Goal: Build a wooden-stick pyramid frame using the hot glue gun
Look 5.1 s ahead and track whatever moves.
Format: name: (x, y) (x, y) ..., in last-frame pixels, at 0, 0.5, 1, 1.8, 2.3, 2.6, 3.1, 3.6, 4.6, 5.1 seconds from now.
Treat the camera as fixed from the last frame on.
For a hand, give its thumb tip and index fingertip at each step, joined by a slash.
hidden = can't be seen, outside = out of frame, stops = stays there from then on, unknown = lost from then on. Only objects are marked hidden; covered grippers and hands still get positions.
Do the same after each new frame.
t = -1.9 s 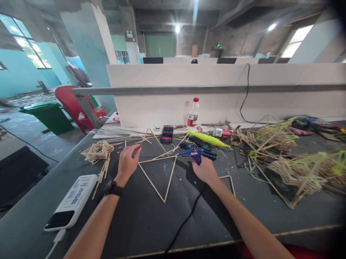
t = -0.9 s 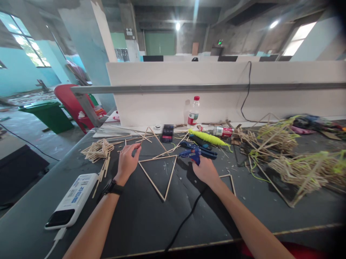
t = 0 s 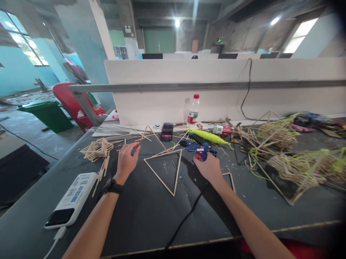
blue hot glue gun: (200, 150) (201, 149) (201, 148) (190, 170) (192, 184) stops
V-shaped glued stick pair: (151, 136) (148, 134) (146, 133) (146, 133) (147, 133) (148, 134) (160, 150) (174, 158) stops
left hand: (139, 147)/(141, 144) (136, 146)/(136, 142) (135, 145)/(135, 143) (136, 146)/(137, 143) (137, 146)/(138, 144) (137, 146)/(138, 145) (154, 154)/(158, 151) (158, 161)/(162, 160) (164, 167)/(162, 161) (164, 167)/(162, 161)
right hand: (196, 157)/(200, 157) (196, 155)/(200, 156) (193, 153)/(198, 156) (194, 179)/(198, 181) (198, 191)/(202, 195) (199, 191)/(201, 195) (200, 192)/(204, 196) stops

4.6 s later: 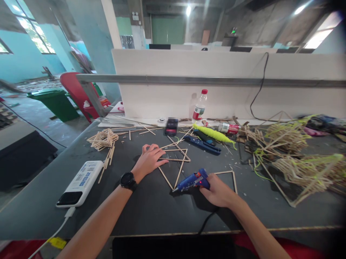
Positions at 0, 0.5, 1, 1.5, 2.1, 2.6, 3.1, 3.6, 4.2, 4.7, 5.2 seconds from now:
blue hot glue gun: (195, 180) (195, 180) (195, 180) (195, 181) (195, 181) (197, 181) (196, 181) (227, 165) (193, 139) (174, 136) (170, 137)
left hand: (167, 161)/(166, 155) (167, 161)/(165, 155) (168, 161)/(165, 155) (168, 161)/(166, 155) (168, 161)/(166, 155) (167, 161)/(166, 154) (168, 161)/(166, 155) (168, 158)/(166, 149) (143, 147)/(143, 144) (144, 151)/(143, 142) (148, 157)/(139, 160)
right hand: (201, 189)/(205, 192) (201, 188)/(206, 191) (199, 188)/(205, 192) (201, 188)/(207, 192) (201, 188)/(206, 192) (203, 188)/(206, 192) (202, 187)/(205, 191) (212, 170)/(220, 177) (187, 148)/(200, 155) (176, 143)/(179, 144) (174, 143)/(175, 145)

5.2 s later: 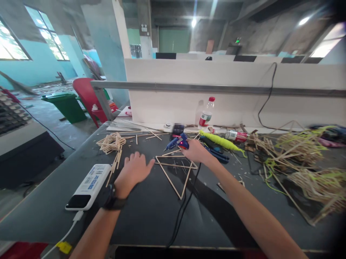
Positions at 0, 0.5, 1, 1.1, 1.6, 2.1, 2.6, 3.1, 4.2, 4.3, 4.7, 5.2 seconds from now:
blue hot glue gun: (178, 142) (182, 129) (177, 141) (176, 141) (171, 144) (170, 146) stops
left hand: (157, 162)/(147, 164) (180, 203)/(176, 210) (157, 177)/(155, 177) (158, 178)/(156, 177) (159, 178)/(165, 173) stops
right hand: (183, 149)/(184, 151) (183, 137)/(183, 138) (181, 148)/(181, 149) (180, 148)/(179, 149) (178, 150)/(177, 151) (176, 151)/(175, 150) stops

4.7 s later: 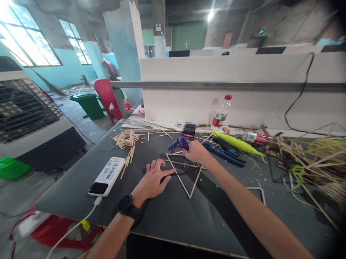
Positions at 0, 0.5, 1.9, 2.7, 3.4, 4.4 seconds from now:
blue hot glue gun: (179, 145) (179, 145) (182, 142) (180, 145) (184, 138) (270, 167)
left hand: (169, 176)/(177, 170) (169, 176)/(177, 170) (169, 176)/(177, 170) (169, 176)/(176, 170) (169, 176)/(176, 170) (198, 186)/(197, 191)
right hand: (185, 149)/(184, 147) (185, 151)/(184, 148) (186, 148)/(185, 147) (186, 151)/(185, 149) (186, 144)/(188, 140) (274, 166)/(268, 185)

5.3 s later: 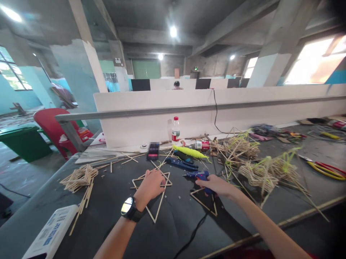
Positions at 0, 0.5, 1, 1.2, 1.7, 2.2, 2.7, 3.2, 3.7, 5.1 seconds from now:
blue hot glue gun: (201, 178) (199, 180) (197, 196) stops
V-shaped glued stick pair: (162, 177) (162, 177) (159, 168) (152, 162) (136, 154) (144, 152) (145, 154) (145, 155) (145, 155) (147, 158)
left hand: (164, 187)/(165, 187) (162, 184)/(162, 187) (156, 174)/(157, 176) (146, 164)/(147, 164) (128, 157)/(128, 155) (133, 168)/(134, 166) (136, 173)/(136, 172) stops
right hand: (196, 180)/(201, 186) (197, 181)/(212, 192) (187, 176)/(189, 178) (169, 168)/(166, 158) (148, 158)/(147, 154) (156, 159)/(157, 163) (156, 161)/(157, 165) (156, 162)/(157, 166) (156, 162)/(157, 166) (160, 165)/(160, 168)

